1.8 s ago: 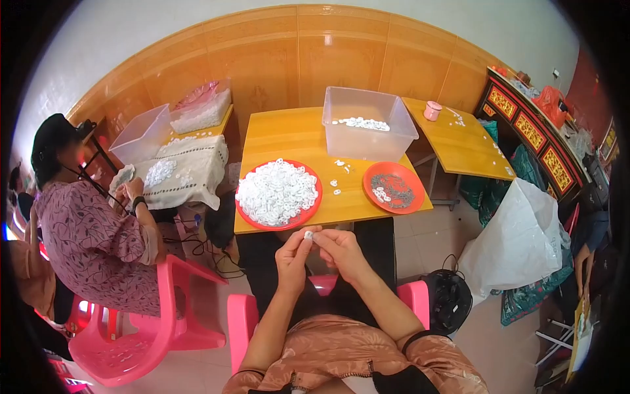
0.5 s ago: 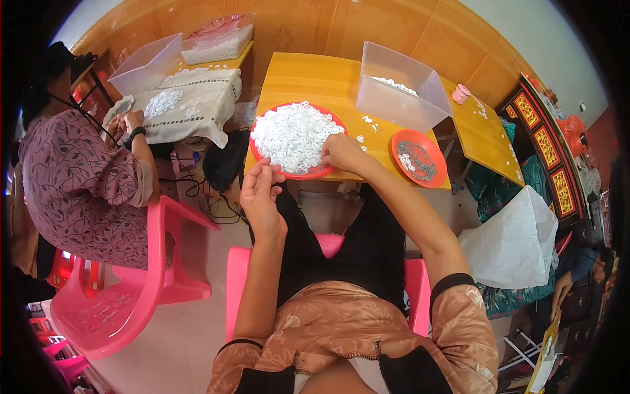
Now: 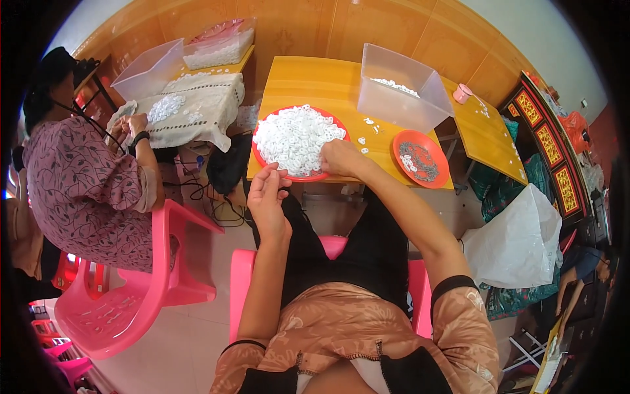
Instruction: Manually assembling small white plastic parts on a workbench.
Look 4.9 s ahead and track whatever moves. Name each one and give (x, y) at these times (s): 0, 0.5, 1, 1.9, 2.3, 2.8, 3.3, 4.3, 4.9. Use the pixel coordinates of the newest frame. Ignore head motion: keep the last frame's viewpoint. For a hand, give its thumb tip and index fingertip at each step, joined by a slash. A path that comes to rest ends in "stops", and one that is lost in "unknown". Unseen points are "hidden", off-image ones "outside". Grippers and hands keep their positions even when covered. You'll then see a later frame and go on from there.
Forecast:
small metal spring: hidden hidden hidden hidden hidden (319, 171) (324, 166) (363, 159) (398, 150)
left hand: (275, 172)/(278, 165) (275, 172)/(276, 163) (276, 169)/(277, 163) (306, 187)/(309, 182) (307, 188)/(309, 184) (315, 176)/(316, 172) (323, 169)/(322, 170) (319, 160)/(317, 159) (361, 141)/(357, 141)
right hand: (330, 162)/(331, 161) (328, 165)/(328, 162) (328, 164)/(331, 161) (318, 187)/(316, 176) (317, 183)/(315, 178) (327, 172)/(322, 177) (334, 169)/(334, 168) (368, 163)/(371, 162) (402, 155)/(402, 156)

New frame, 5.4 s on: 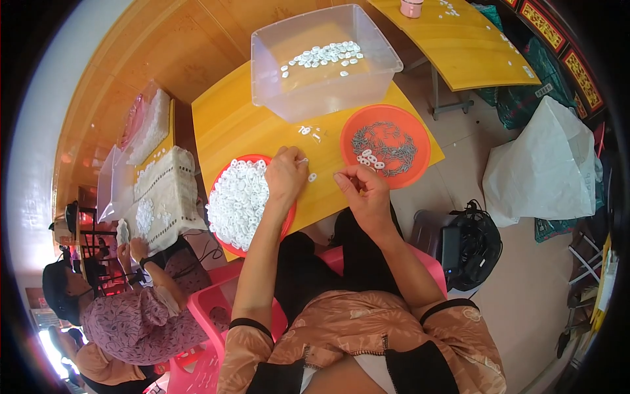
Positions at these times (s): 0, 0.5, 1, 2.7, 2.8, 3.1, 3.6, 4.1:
white oval plastic clip half: (304, 161) (301, 160) (303, 203) (291, 230) (291, 230) (294, 228) stops
small metal spring: (336, 173) (334, 175) (308, 203) (292, 228) (292, 228) (294, 225) hidden hidden
left hand: (305, 161)/(302, 160) (303, 161)/(300, 160) (304, 203)/(308, 190) (290, 230)/(290, 223) (290, 230)/(290, 223) (291, 228)/(290, 220) stops
right hand: (342, 178)/(345, 178) (340, 179)/(342, 179) (319, 203)/(319, 200) (302, 227)/(303, 227) (302, 227)/(302, 227) (301, 228)/(300, 228) (322, 176)/(321, 168) (313, 185)/(315, 182)

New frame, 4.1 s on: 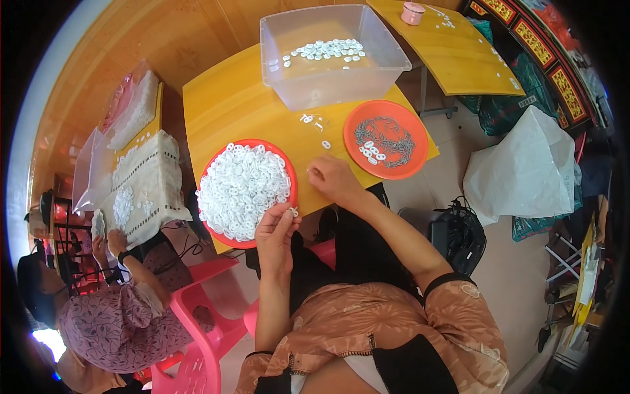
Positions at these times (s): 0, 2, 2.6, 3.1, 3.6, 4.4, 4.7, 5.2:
left hand: (289, 212)/(289, 205) (297, 213)/(294, 209) (300, 210)/(293, 206) (302, 213)/(288, 200) (308, 211)/(299, 191) (309, 209)/(311, 196) (299, 210)/(306, 197) (292, 209)/(305, 196)
right hand: (314, 173)/(315, 170) (315, 201)/(307, 193) (314, 207)/(312, 194) (316, 207)/(311, 195) (320, 206)/(312, 198) (317, 202)/(316, 213) (315, 208)/(314, 216) (311, 218)/(313, 203)

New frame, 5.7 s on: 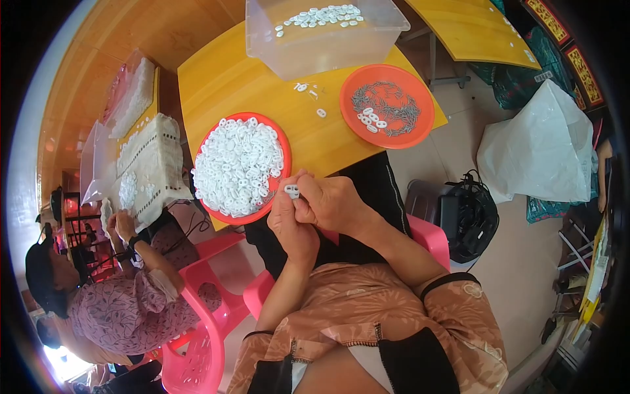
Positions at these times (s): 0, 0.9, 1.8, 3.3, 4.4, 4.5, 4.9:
white oval plastic clip half: hidden hidden hidden hidden (294, 189) (289, 197) (283, 205)
left hand: (284, 193)/(300, 175) (279, 192)/(289, 174) (277, 216)/(289, 211) (282, 206)/(292, 199) (249, 189)/(242, 176) (270, 197)/(262, 185) (284, 206)/(285, 197)
right hand: (297, 197)/(307, 190) (294, 195)/(298, 185) (318, 107)/(328, 110) (286, 163)/(294, 156) (299, 191)/(301, 192) (296, 197)/(296, 199) (290, 209)/(291, 211)

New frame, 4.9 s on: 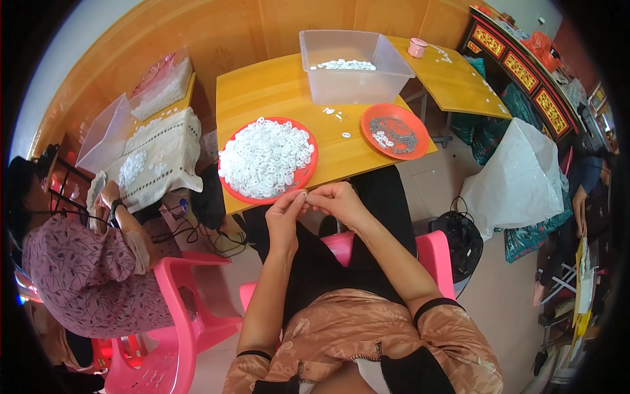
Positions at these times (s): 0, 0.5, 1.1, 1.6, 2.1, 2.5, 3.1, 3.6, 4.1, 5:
white oval plastic clip half: (304, 196) (287, 189) (286, 189) (284, 188) (284, 190) (288, 188) (277, 189) (282, 191) (286, 192) (292, 191)
left hand: (305, 197)/(306, 191) (286, 191)/(288, 186) (285, 190)/(287, 186) (281, 189)/(283, 184) (281, 189)/(284, 184) (290, 192)/(290, 186) (276, 190)/(279, 190) (267, 191)/(269, 187) (283, 190)/(287, 187) (292, 193)/(292, 184)
right hand: (311, 198)/(310, 203) (311, 168)/(311, 167) (306, 164)/(305, 161) (301, 172)/(305, 164) (299, 167)/(296, 165) (296, 185)/(292, 179) (289, 189)/(284, 186) (289, 174)/(291, 175) (297, 189)/(295, 184) (304, 189)/(301, 189)

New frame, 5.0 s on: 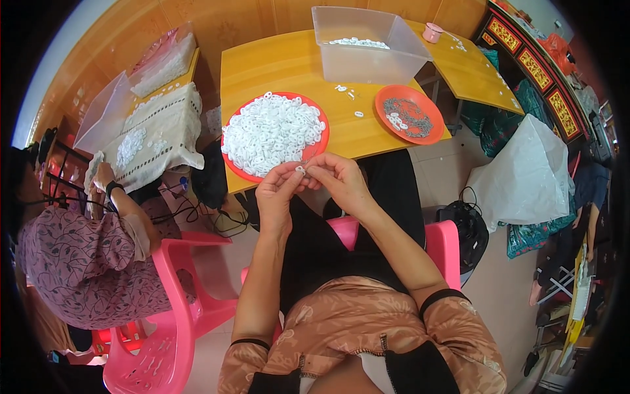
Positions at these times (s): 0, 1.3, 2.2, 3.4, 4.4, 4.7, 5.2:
right hand: (313, 169)/(309, 169) (316, 169)/(313, 170) (329, 147)/(326, 145) (317, 166)/(307, 159) (311, 172)/(305, 169) (311, 170)/(306, 165) (319, 163)/(314, 156)

